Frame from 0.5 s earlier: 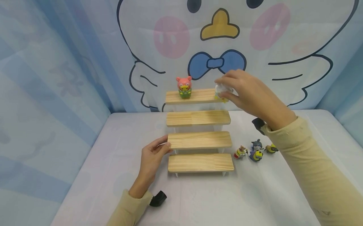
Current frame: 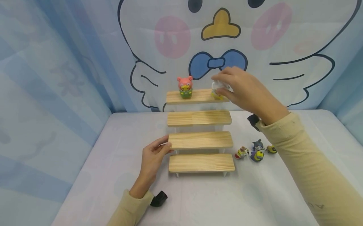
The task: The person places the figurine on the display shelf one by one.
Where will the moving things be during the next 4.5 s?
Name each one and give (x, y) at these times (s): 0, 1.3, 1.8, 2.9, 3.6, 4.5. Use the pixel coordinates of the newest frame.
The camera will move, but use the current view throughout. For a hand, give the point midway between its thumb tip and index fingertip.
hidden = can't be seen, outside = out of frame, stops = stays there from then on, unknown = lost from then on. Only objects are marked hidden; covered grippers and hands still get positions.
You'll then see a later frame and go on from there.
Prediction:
right hand: (215, 87) (210, 83) (211, 82) (213, 81) (222, 88) (228, 107)

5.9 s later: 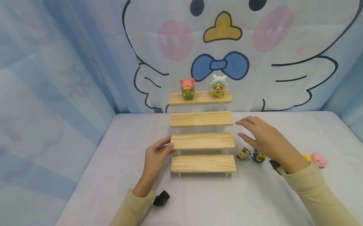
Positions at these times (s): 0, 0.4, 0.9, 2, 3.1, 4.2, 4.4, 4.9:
yellow figurine with brown hat and red feet: (243, 153) (243, 153) (243, 153) (243, 154) (243, 152) (242, 147) (242, 146) (240, 140)
right hand: (238, 131) (240, 136) (242, 141) (241, 153) (242, 151) (242, 148) (242, 147) (239, 142)

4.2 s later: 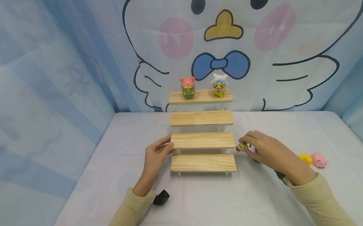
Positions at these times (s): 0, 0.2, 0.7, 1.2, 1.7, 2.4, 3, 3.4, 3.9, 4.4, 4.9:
yellow figurine with brown hat and red feet: (242, 146) (242, 145) (241, 140) (241, 139) (240, 136) (230, 130) (223, 126) (217, 124) (211, 121) (203, 117) (197, 114)
right hand: (242, 148) (242, 147) (240, 142) (240, 141) (239, 138) (231, 132) (224, 128) (218, 126) (210, 122) (201, 118) (196, 114)

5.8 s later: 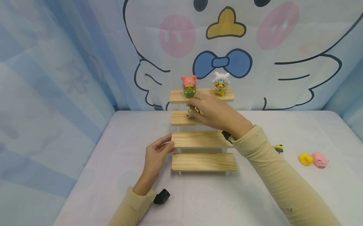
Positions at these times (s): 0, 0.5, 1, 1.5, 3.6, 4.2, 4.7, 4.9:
right hand: (190, 112) (189, 111) (188, 111) (188, 110) (224, 115) (238, 123) (246, 132) (249, 136)

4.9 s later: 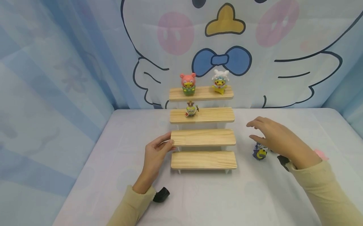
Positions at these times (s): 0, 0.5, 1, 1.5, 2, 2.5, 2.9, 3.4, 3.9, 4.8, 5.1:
gray-hooded Kuromi figurine: (261, 146) (261, 146) (261, 146) (261, 143) (261, 143) (262, 140) (258, 137) (253, 132) (250, 127) (242, 118) (237, 116)
right hand: (248, 134) (255, 138) (257, 143) (257, 144) (257, 145) (257, 142) (254, 139) (249, 134) (245, 129) (237, 119) (233, 118)

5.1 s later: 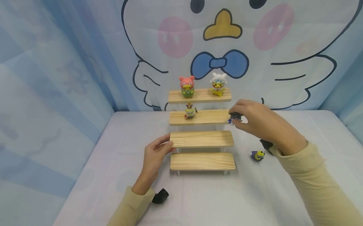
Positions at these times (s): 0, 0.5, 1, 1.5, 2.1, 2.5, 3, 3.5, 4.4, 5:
gray-hooded Kuromi figurine: (235, 118) (230, 115) (225, 112) (221, 111) stops
right hand: (231, 120) (227, 117) (222, 112) (218, 112) (217, 111) (216, 110) (218, 110) (224, 114) (234, 126) (241, 133)

